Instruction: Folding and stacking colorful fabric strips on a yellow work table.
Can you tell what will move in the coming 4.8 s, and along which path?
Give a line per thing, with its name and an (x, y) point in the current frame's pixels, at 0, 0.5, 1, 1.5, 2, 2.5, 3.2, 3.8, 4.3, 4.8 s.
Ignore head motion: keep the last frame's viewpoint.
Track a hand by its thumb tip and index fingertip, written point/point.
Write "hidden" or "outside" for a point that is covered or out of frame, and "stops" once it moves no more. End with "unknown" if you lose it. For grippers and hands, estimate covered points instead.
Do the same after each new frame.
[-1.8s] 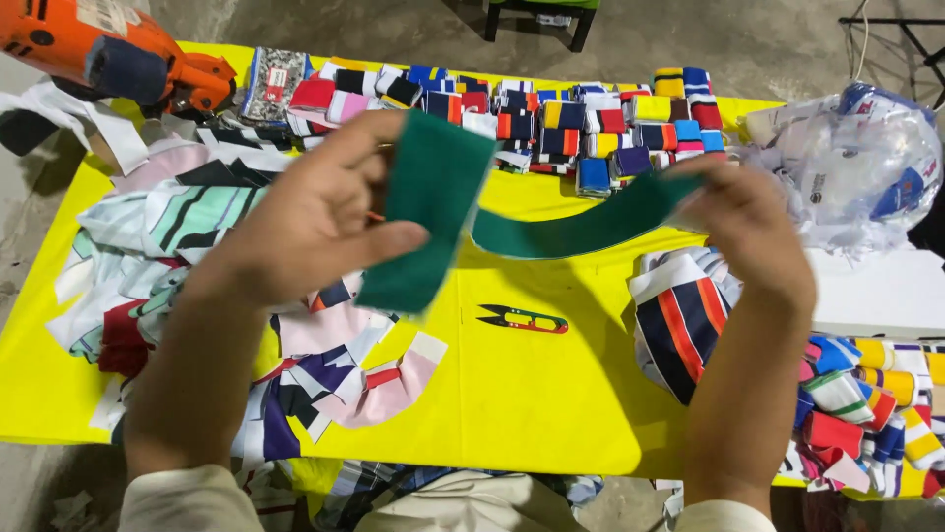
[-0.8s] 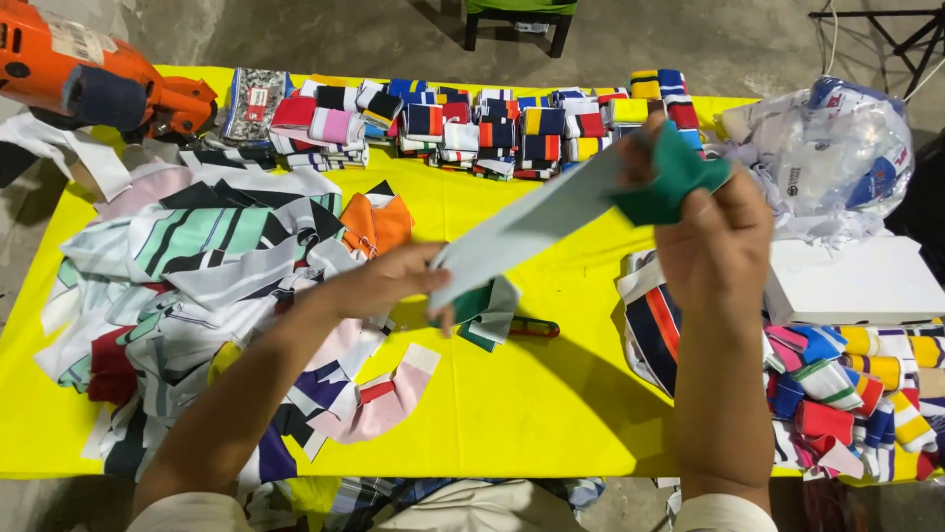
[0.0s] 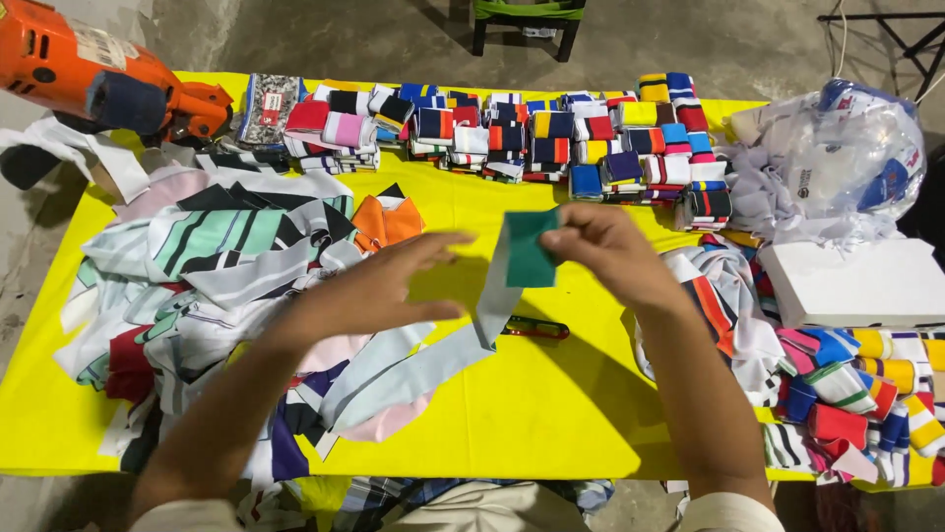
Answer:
left hand: (465, 315)/(471, 242) (511, 243)/(513, 240) (506, 232)/(505, 232) (504, 225)/(508, 232) stops
right hand: (552, 239)/(540, 242) (520, 233)/(519, 210) (517, 224)/(506, 227) stops

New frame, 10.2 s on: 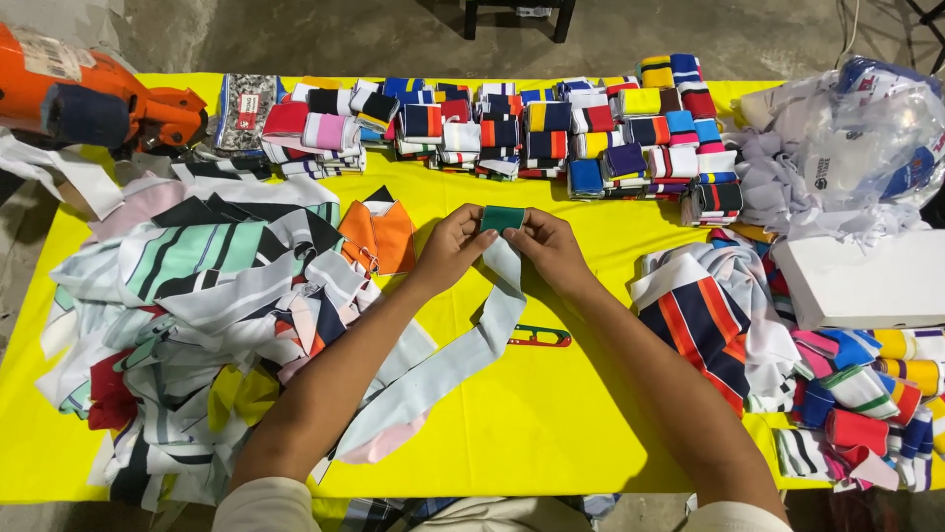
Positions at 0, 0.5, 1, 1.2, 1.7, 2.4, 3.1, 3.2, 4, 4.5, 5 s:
left hand: (495, 231)/(494, 223) (489, 226)/(491, 224) (486, 223)/(490, 228) (487, 219)/(492, 229) (487, 223)/(493, 232) (491, 228)/(492, 222) (489, 227)/(487, 220) (497, 231)/(491, 221) (489, 227)/(489, 227) (477, 219)/(487, 234) (486, 215)/(490, 237)
right hand: (506, 231)/(497, 222) (501, 233)/(493, 238) (501, 229)/(490, 241) (501, 235)/(494, 239) (501, 235)/(491, 237) (501, 239)/(490, 230) (502, 240)/(493, 238) (502, 238)/(490, 234) stops

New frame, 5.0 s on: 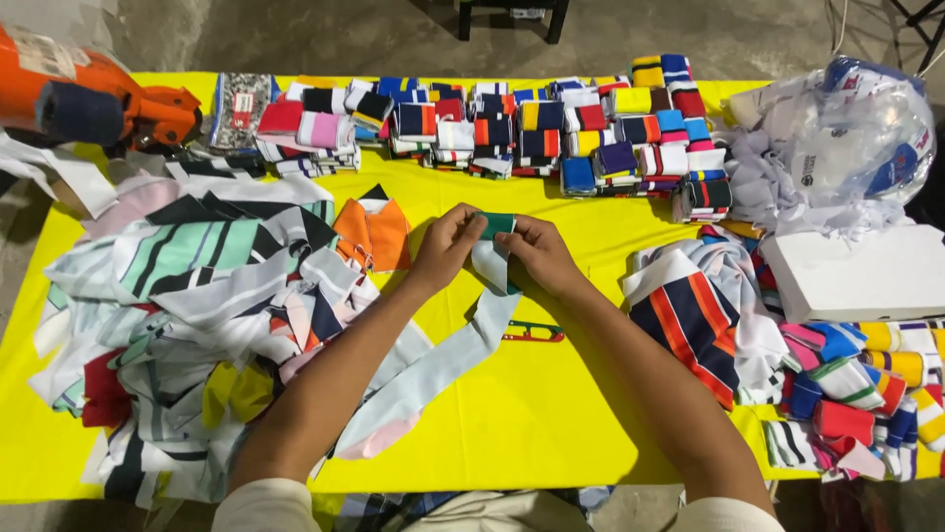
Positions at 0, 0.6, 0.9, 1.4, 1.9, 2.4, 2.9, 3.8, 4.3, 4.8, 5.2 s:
left hand: (480, 215)/(484, 237) (477, 221)/(480, 227) (476, 222)/(486, 229) (479, 227)/(488, 232) (481, 223)/(483, 229) (485, 231)/(482, 223) (474, 233)/(492, 226) (484, 230)/(480, 210) (492, 230)/(476, 200) (484, 229)/(486, 231) (480, 226)/(486, 221)
right hand: (498, 236)/(484, 229) (510, 220)/(495, 234) (510, 220)/(495, 232) (515, 218)/(502, 228) (501, 227)/(491, 229) (497, 230)/(491, 221) (512, 228)/(498, 221) stops

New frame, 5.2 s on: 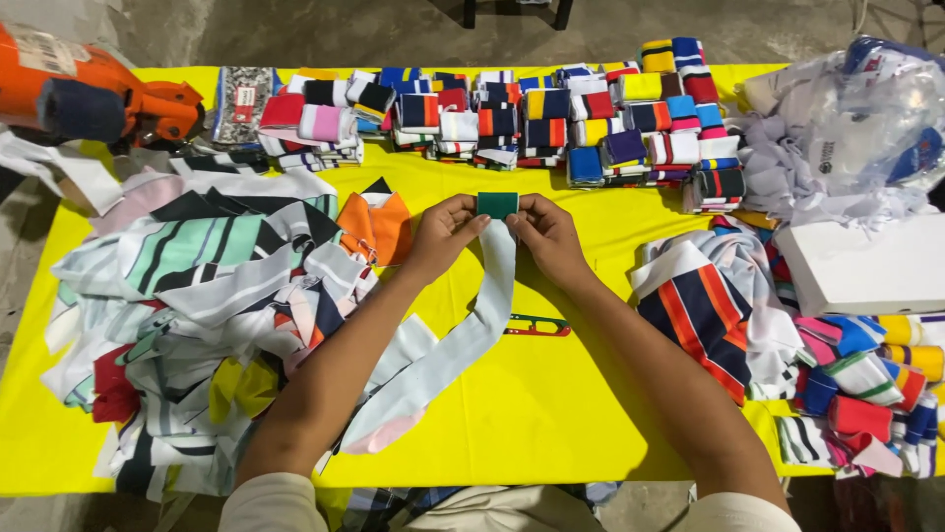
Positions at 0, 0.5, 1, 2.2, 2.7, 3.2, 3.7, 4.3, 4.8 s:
green fabric strip with pale underside: (493, 301) (487, 301) (486, 298) (416, 261) (350, 241) (331, 227) (396, 278) (472, 299) (473, 297)
left hand: (484, 216)/(489, 210) (475, 216)/(491, 210) (486, 219)/(491, 213) (378, 132)/(385, 125) (190, 93)/(185, 85) outside (131, 77)/(106, 67) (482, 197)/(490, 194) (479, 210)/(483, 203)
right hand: (510, 216)/(499, 206) (518, 212)/(500, 209) (505, 224)/(505, 195) (432, 349)/(443, 360) (478, 344)/(442, 337) (596, 362)/(573, 339) (703, 426)/(669, 403) (505, 233)/(500, 210) (498, 215)/(494, 201)

